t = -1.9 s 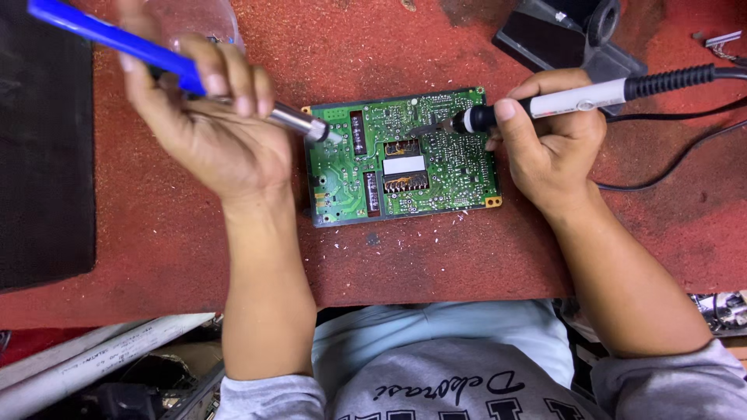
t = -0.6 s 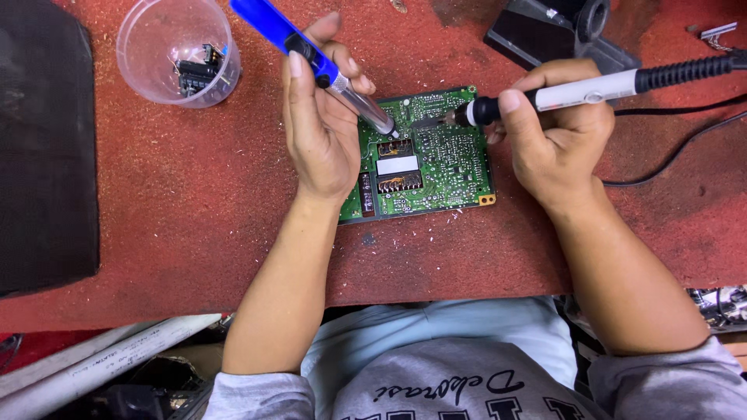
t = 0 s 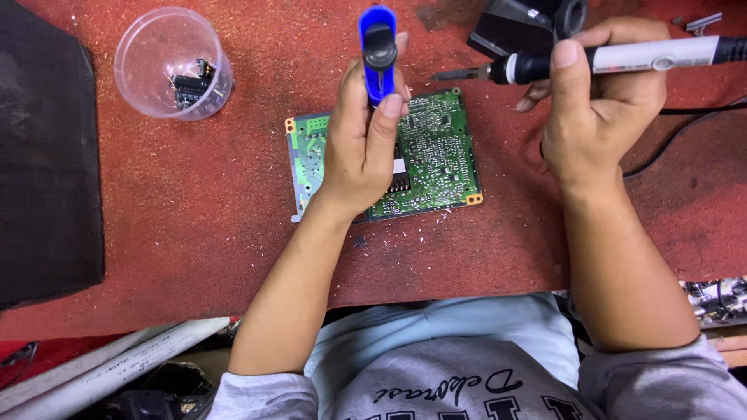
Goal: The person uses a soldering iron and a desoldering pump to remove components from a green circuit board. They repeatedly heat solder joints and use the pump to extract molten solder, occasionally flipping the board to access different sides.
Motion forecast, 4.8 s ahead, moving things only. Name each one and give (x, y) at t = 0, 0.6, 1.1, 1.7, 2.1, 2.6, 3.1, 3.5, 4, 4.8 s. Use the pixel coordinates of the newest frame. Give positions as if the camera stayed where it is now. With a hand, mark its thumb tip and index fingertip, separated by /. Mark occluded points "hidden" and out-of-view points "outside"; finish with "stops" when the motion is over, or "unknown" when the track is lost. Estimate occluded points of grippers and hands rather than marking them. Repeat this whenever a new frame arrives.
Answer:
green circuit board: (383, 157) (383, 157) (381, 145) (362, 62) (358, 49) (358, 50) (351, 70) (361, 114) (361, 115) (355, 93)
blue and silver desoldering pump: (379, 76) (170, 86) (111, 107) (143, 119) (200, 90) (222, 83) (308, 133) (340, 197) (337, 191) (335, 182)
black and white soldering iron: (589, 61) (464, 150) (454, 194) outside outside outside (454, 14) (461, 121) (463, 122) (458, 74)
left hand: (392, 97)/(399, 43) (127, 87)/(138, 45) (80, 107)/(73, 59) (152, 83)/(155, 90) (222, 66)/(238, 70) (229, 66)/(203, 49) (315, 100)/(300, 124) (357, 182)/(384, 133) (355, 171)/(376, 136) (353, 162)/(368, 112)
right hand: (566, 44)/(591, 47) (432, 158)/(426, 142) (415, 195)/(433, 186) (398, 15)/(407, 19) outside outside (393, 29)/outside (416, 115)/(423, 101) (418, 116)/(428, 108) (401, 90)/(420, 54)

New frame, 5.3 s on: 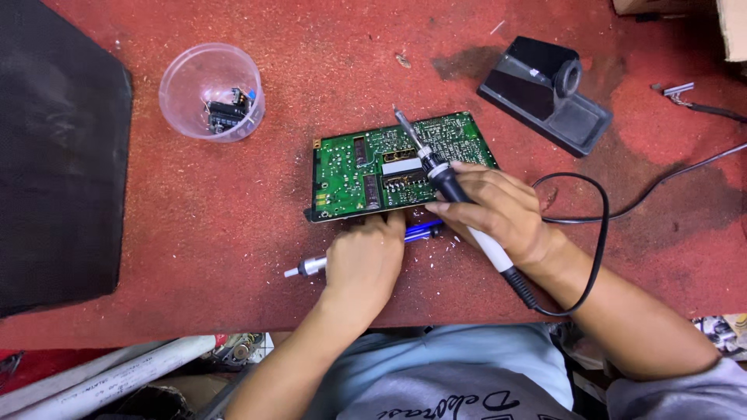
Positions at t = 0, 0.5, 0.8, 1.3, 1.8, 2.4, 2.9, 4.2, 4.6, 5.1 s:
green circuit board: (400, 166) (402, 167) (401, 176) (406, 180) (399, 178) (390, 160) (379, 133) (386, 89) (391, 162) (404, 182)
blue and silver desoldering pump: (364, 250) (363, 253) (369, 282) (322, 136) (281, 128) (256, 123) (193, 126) (202, 124) (133, 161) (278, 134)
black and white soldering iron: (467, 212) (468, 213) (469, 220) (510, 140) (435, 182) (411, 149) (401, 84) hidden (423, 157) (489, 145)
left hand: (381, 234)/(392, 222) (380, 241)/(389, 219) (403, 285)/(394, 269) (352, 146)/(329, 130) (310, 121)/(287, 116) (280, 104)/(265, 113) (210, 95)/(200, 85) (220, 95)/(213, 85) (123, 122)/(126, 111) (286, 136)/(280, 117)
right hand: (433, 203)/(433, 206) (435, 205)/(438, 210) (423, 223)/(442, 208) (487, 149)/(488, 129) (424, 234)/(418, 176) (414, 211)/(390, 145) (414, 139)/(372, 86) (396, 62)/(375, 27) (409, 201)/(399, 151) (460, 172)/(475, 130)

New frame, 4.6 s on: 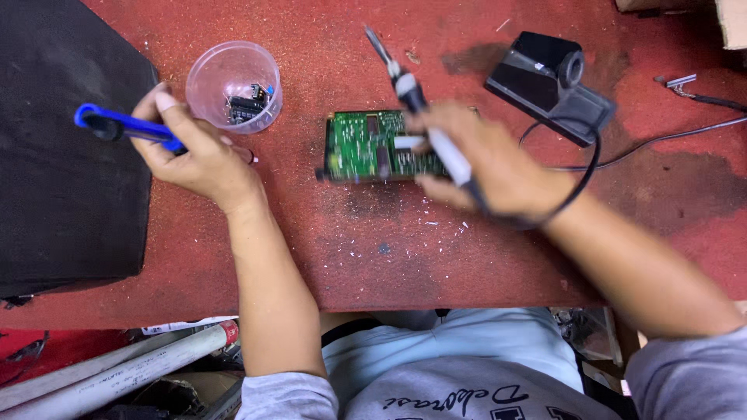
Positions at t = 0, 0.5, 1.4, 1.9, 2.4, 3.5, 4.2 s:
green circuit board: (404, 145) (416, 166) (421, 193) stops
blue and silver desoldering pump: (169, 139) (297, 120) (286, 99) (240, 111) (247, 112) (269, 122) (263, 128)
black and white soldering iron: (435, 136) (498, 128) (580, 106) (564, 75) (565, 15) (551, 89) (530, 167)
left hand: (163, 102)/(164, 93) (305, 122)/(300, 104) (299, 91)/(302, 81) (213, 77)/(232, 76) (216, 78)/(244, 78) (180, 115)/(265, 135) (175, 138)/(266, 143)
right hand: (421, 180)/(412, 131) (469, 156)/(484, 114) (569, 107)/(569, 82) (580, 56)/(569, 62) outside/(572, 35) (556, 73)/(537, 88) (497, 174)/(512, 152)

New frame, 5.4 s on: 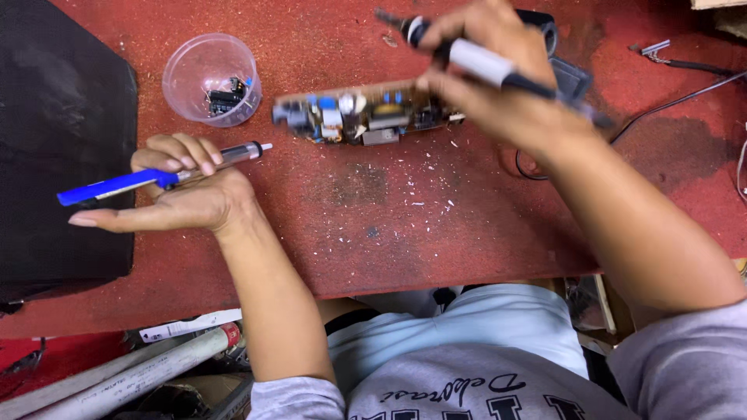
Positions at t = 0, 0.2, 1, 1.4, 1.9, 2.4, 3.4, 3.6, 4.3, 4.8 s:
green circuit board: (373, 113) (373, 101) (377, 110) (388, 152) (389, 167) (386, 169) (382, 144) (378, 128) (376, 129) (377, 135)
blue and silver desoldering pump: (170, 176) (172, 174) (192, 174) (405, 234) (421, 231) (416, 237) (412, 211) (410, 192) (418, 181) (419, 183)
black and white soldering iron: (469, 56) (465, 20) (479, 96) (486, 151) (484, 191) (486, 193) (503, 123) (502, 89) (503, 85) (504, 100)
left hand: (90, 235)/(179, 177) (92, 225)/(184, 178) (107, 228)/(199, 185) (406, 212)/(404, 187) (418, 201)/(420, 208) (413, 202)/(415, 217) (420, 182)/(425, 152) (416, 158)/(421, 135) (425, 137)/(427, 145) (426, 145)/(427, 152)
right hand: (422, 82)/(428, 52) (417, 52)/(423, 17) (437, 115)/(455, 74) (452, 145)/(461, 138) (448, 187)/(463, 177) (449, 194)/(469, 183) (447, 148)/(489, 98) (446, 124)/(485, 68) (444, 122)/(485, 65) (446, 135)/(486, 79)

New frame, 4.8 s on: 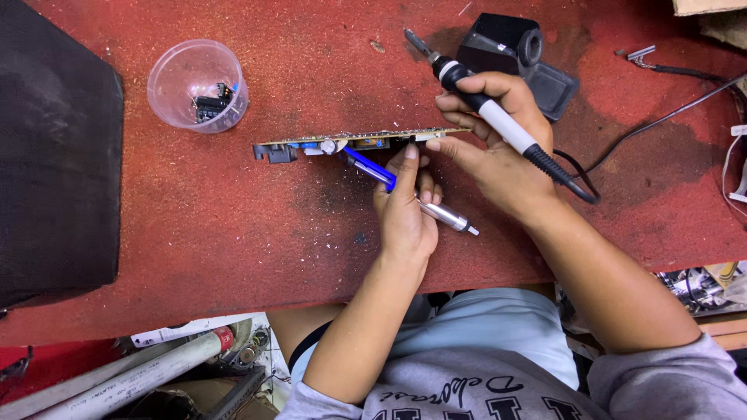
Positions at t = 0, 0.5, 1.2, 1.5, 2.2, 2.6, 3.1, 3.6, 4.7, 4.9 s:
green circuit board: (362, 141) (362, 142) (370, 163) (374, 169) (373, 168) (373, 169) (369, 173) stops
blue and silver desoldering pump: (406, 189) (405, 191) (408, 242) (410, 250) (408, 249) (407, 249) (410, 286) (266, 182) (303, 117) (302, 122)
black and white soldering iron: (487, 107) (487, 109) (478, 167) (479, 186) (541, 142) (580, 107) (540, 124) (522, 134) (514, 138) (518, 139)
left hand: (413, 150)/(414, 158) (411, 153)/(414, 160) (410, 208)/(413, 192) (393, 210)/(412, 199) (384, 210)/(404, 215) (388, 211)/(402, 230) (388, 244)/(413, 237) (233, 181)/(232, 135) (291, 101)/(278, 69) (266, 115)/(307, 108)
right hand: (430, 142)/(468, 86) (428, 145)/(469, 90) (431, 191)/(465, 149) (433, 202)/(461, 170) (537, 140)/(530, 112) (601, 96)/(559, 100) (543, 112)/(515, 123) (519, 125)/(494, 136) (509, 132)/(487, 141) (512, 134)/(489, 141)

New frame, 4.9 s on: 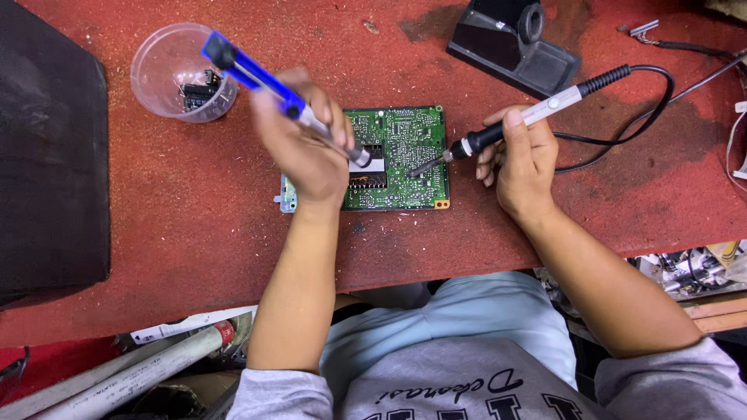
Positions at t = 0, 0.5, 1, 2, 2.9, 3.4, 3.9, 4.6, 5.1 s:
blue and silver desoldering pump: (294, 105) (261, 132) (275, 127) (299, 116) (307, 104) stops
black and white soldering iron: (519, 119) (520, 121) (521, 118) (518, 123) (527, 151) stops
left hand: (256, 97)/(299, 89) (174, 123)/(251, 86) (232, 100)/(200, 37) (246, 90)/(284, 42) (263, 78)/(286, 49) (257, 75)/(275, 41) (262, 75)/(268, 34) (269, 75)/(282, 36) (270, 75)/(284, 36)
right hand: (514, 114)/(490, 123) (514, 116)/(491, 123) (515, 114)/(492, 123) (511, 117)/(492, 125) (486, 152)/(493, 146) stops

